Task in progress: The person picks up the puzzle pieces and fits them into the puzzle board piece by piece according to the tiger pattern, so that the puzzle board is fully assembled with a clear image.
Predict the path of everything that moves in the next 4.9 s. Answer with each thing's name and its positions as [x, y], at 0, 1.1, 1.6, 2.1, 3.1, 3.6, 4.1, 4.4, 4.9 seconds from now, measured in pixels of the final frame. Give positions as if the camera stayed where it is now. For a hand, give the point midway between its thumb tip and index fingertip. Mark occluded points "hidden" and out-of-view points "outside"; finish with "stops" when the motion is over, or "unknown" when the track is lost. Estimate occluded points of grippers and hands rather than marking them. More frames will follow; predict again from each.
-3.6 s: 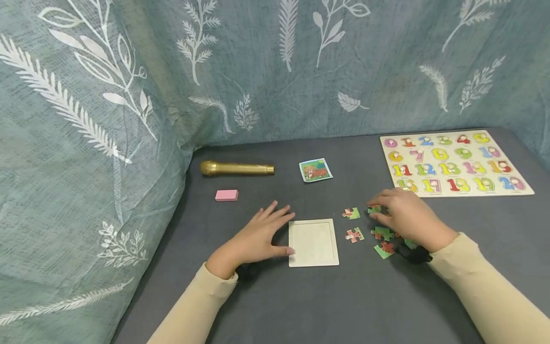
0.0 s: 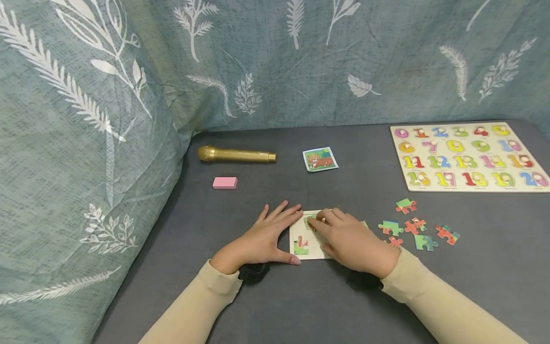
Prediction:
green and orange edge puzzle piece: [406, 205] [404, 207] [406, 202] [325, 233] [308, 248] stops
tiger face edge puzzle piece: [361, 229] [361, 229] [361, 229] [361, 229] [361, 229] [361, 229] [359, 231] [356, 234] [335, 221]
right hand: [308, 230] [383, 207] [383, 205] [316, 228] [297, 250] [301, 256] [346, 228] [345, 231] [320, 221]

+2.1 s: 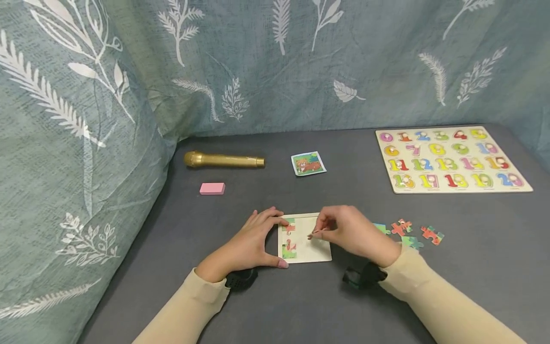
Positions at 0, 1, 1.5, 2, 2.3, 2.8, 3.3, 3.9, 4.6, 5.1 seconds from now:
green and orange edge puzzle piece: [315, 234] [298, 251] stops
tiger face edge puzzle piece: [349, 230] [349, 230] [349, 230] [348, 231] [345, 234] [324, 223] [292, 227] [289, 237] stops
mostly green edge puzzle piece: [381, 228] [381, 228] [381, 228] [381, 228] [381, 228] [381, 228] [381, 228] [381, 228] [371, 226] [364, 224]
right hand: [306, 230] [288, 253] [292, 259] [335, 229] [335, 232] [309, 223] [280, 226] [286, 244] [341, 227] [345, 229]

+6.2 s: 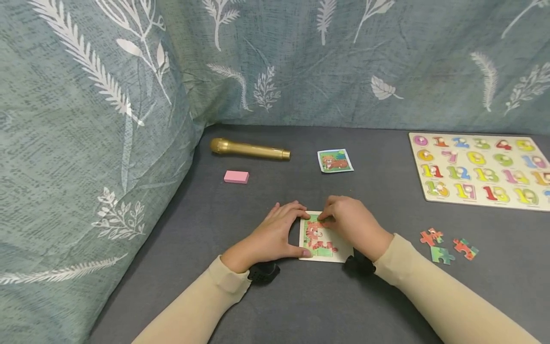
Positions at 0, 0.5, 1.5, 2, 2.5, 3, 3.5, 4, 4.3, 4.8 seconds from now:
green and orange corner puzzle piece: hidden [407, 259] [341, 220] [340, 228] [341, 246] stops
mostly orange puzzle piece: [431, 236] [431, 236] [431, 236] [431, 236] [431, 236] [431, 236] [431, 236] [426, 234] [417, 222] [340, 214]
right hand: [312, 221] [387, 262] [326, 213] [325, 223] [324, 241] [325, 246] [335, 243] [404, 237] [386, 228] [328, 212]

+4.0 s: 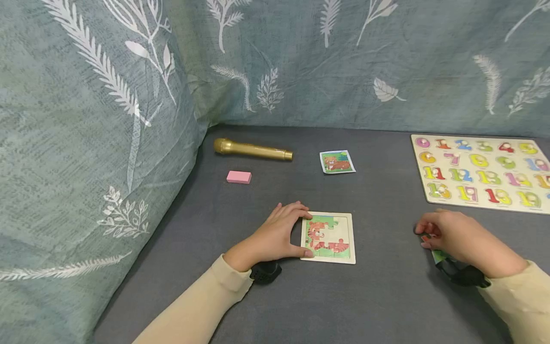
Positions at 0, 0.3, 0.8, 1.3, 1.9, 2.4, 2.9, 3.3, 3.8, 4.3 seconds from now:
mostly orange puzzle piece: [427, 235] [419, 223] [343, 214] [329, 228] [332, 233] [329, 234] stops
green and blue corner puzzle piece: [439, 256] [439, 256] [439, 256] [439, 256] [439, 256] [439, 256] [439, 256] [439, 256] [440, 261] [362, 222]
right hand: [405, 238] [388, 229] [331, 213] [319, 221] [318, 224] [312, 229] [315, 238] [330, 241] [422, 257] [345, 219]

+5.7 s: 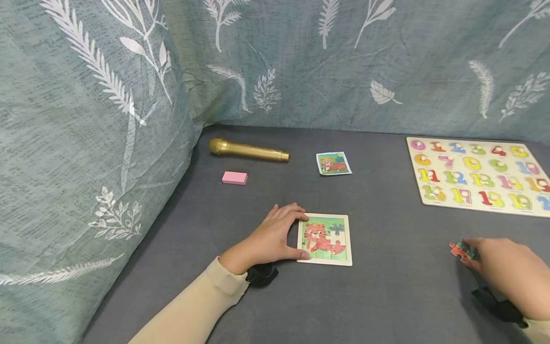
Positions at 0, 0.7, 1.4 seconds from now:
orange and teal puzzle piece: [462, 250] [365, 229] [338, 237]
right hand: [448, 253] [352, 228] [322, 234]

